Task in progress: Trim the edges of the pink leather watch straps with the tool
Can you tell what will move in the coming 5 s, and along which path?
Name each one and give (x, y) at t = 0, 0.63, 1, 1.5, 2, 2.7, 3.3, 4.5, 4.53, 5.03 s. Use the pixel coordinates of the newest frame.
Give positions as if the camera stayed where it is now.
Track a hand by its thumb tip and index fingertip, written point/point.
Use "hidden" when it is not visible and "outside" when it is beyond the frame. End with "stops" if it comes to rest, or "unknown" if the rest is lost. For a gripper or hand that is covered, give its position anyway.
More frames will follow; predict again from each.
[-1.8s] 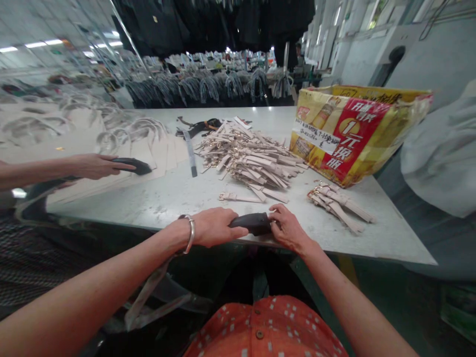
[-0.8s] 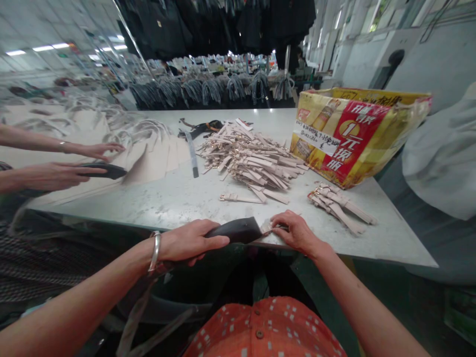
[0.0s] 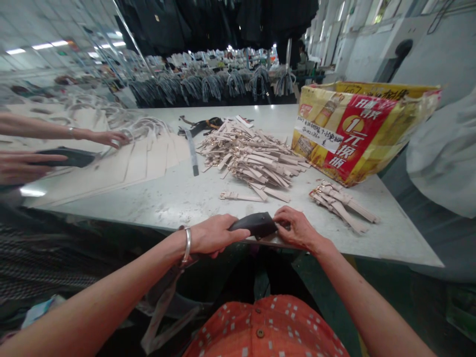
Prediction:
black electric trimmer: (253, 225) (257, 223) (252, 228) (247, 227) (253, 220) (249, 223) (242, 229) (218, 229) (216, 230) (203, 235)
pink leather strap with buckle: (274, 236) (270, 234) (275, 226) (272, 227) (268, 230) (268, 230) (270, 226) (323, 193) (326, 191) hidden
left hand: (248, 236)/(235, 241) (256, 232)/(241, 241) (251, 238)/(237, 245) (244, 235)/(230, 244) (254, 229)/(240, 239) (247, 232)/(234, 241) (238, 243)/(226, 250) (212, 243)/(206, 251) (209, 243)/(204, 251) (195, 250)/(192, 258)
right hand: (279, 228)/(271, 225) (281, 226)/(270, 224) (280, 227)/(271, 224) (280, 226)/(271, 224) (281, 228)/(271, 224) (281, 229)/(271, 224) (275, 230)/(270, 228) (321, 196)/(323, 192) (327, 194)/(330, 190) (244, 204)/(243, 196)

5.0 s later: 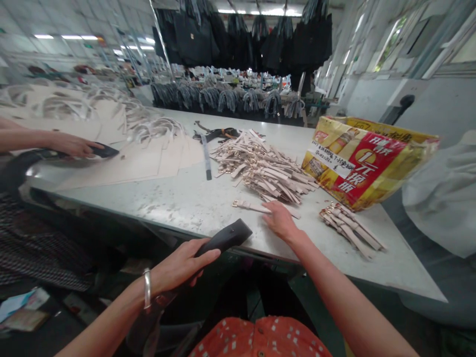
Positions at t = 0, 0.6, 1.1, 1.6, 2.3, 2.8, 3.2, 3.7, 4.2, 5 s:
black electric trimmer: (225, 239) (225, 244) (247, 243) (254, 233) (248, 230) (251, 230) (250, 230) (250, 230) (252, 228) (254, 229)
pink leather strap with buckle: (254, 208) (259, 224) (278, 235) (282, 237) (281, 237) (283, 238) stops
left hand: (220, 252)/(212, 261) (219, 260)/(212, 267) (243, 254)/(232, 260) (250, 239)/(238, 244) (245, 238)/(233, 242) (249, 237)/(236, 242) (248, 237)/(236, 242) (248, 238)/(237, 242) (250, 234)/(237, 240) (253, 235)/(239, 241)
right hand: (262, 214)/(261, 206) (258, 224)/(258, 221) (278, 238)/(274, 233) (279, 239)/(275, 235) (280, 238)/(276, 232) (278, 236)/(277, 239) (279, 234)/(279, 238) (277, 222)/(272, 221) (281, 238)/(278, 235) (284, 238)/(282, 235)

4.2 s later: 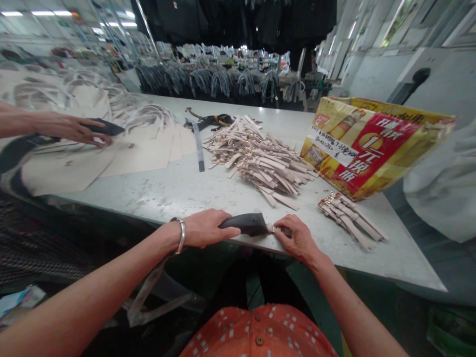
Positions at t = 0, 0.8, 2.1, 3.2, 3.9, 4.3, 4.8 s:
black electric trimmer: (244, 224) (247, 226) (267, 224) (257, 212) (244, 224) (246, 225) (246, 233)
pink leather strap with buckle: (280, 231) (282, 232) (290, 230) (283, 227) (273, 235) (275, 235) (279, 237)
left hand: (242, 232)/(228, 237) (245, 233)/(230, 238) (268, 230)/(249, 229) (253, 220)/(238, 226) (241, 235)/(226, 241) (242, 238)/(228, 244) (243, 244)/(229, 248)
right hand: (277, 232)/(274, 229) (280, 233)/(278, 229) (288, 233)/(282, 214) (286, 231)/(280, 221) (285, 239)/(279, 239) (285, 239)/(269, 229) (285, 239)/(275, 224)

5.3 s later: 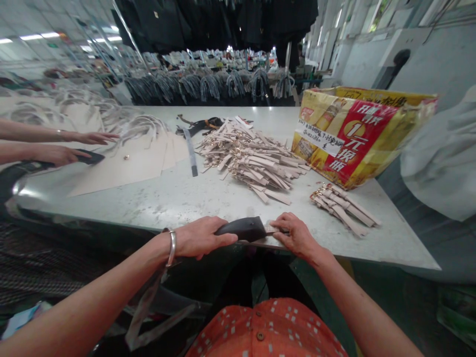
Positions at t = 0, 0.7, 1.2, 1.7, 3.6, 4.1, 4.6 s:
black electric trimmer: (241, 230) (242, 229) (240, 230) (247, 221) hidden hidden (221, 248)
bunch of pink leather straps: (342, 207) (342, 207) (342, 207) (342, 207) (349, 158) hidden hidden
left hand: (237, 237)/(225, 244) (239, 237)/(226, 243) (238, 236)/(224, 242) (245, 229)/(233, 238) unknown
right hand: (276, 235)/(269, 226) (278, 235)/(271, 220) (279, 235)/(272, 214) (278, 235)/(272, 214) (346, 166)/(341, 152) unknown

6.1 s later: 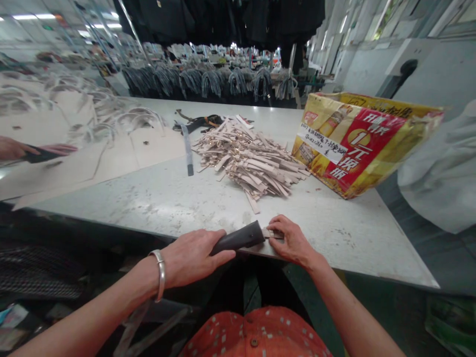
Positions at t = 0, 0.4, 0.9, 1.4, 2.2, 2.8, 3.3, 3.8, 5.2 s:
black electric trimmer: (238, 239) (249, 234) (249, 234) (249, 238) (226, 244) (226, 237) (233, 235) (239, 231) (231, 230)
pink leather strap with buckle: (272, 234) (276, 234) (276, 233) (276, 234) (263, 240) (262, 240) (265, 239) (265, 240) (279, 234)
left hand: (234, 251)/(225, 249) (246, 247)/(235, 243) (246, 247)/(236, 242) (245, 250)/(235, 247) (222, 257)/(211, 262) (223, 249)/(213, 255) (228, 248)/(217, 255) (234, 243)/(223, 251) (227, 244)/(214, 251)
right hand: (273, 239)/(265, 233) (275, 233)/(266, 232) (275, 231)/(266, 232) (274, 232)/(265, 231) (268, 242)/(265, 243) (269, 243)/(267, 239) (271, 243)/(266, 237) (271, 244)/(266, 236) (285, 236)/(281, 215)

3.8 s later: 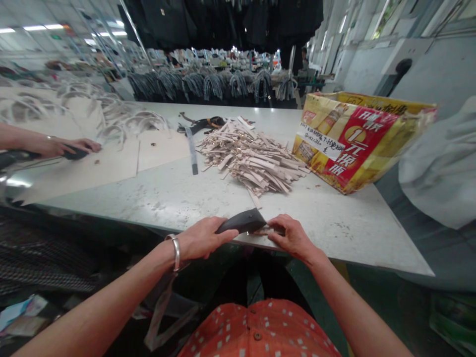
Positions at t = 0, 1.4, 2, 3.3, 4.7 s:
black electric trimmer: (242, 222) (234, 221) (210, 234) (223, 224) (232, 225)
pink leather strap with buckle: (266, 231) (279, 225) (333, 212) stops
pink leather strap with buckle: hidden hidden (273, 204) (261, 217) (270, 225)
left hand: (238, 232)/(227, 240) (231, 233)/(219, 241) (204, 248)/(201, 252) (219, 235)/(212, 242) (230, 234)/(220, 239)
right hand: (272, 235)/(267, 228) (285, 228)/(281, 208) (269, 207)/(271, 199) (260, 219)/(258, 215) (264, 224)/(266, 228)

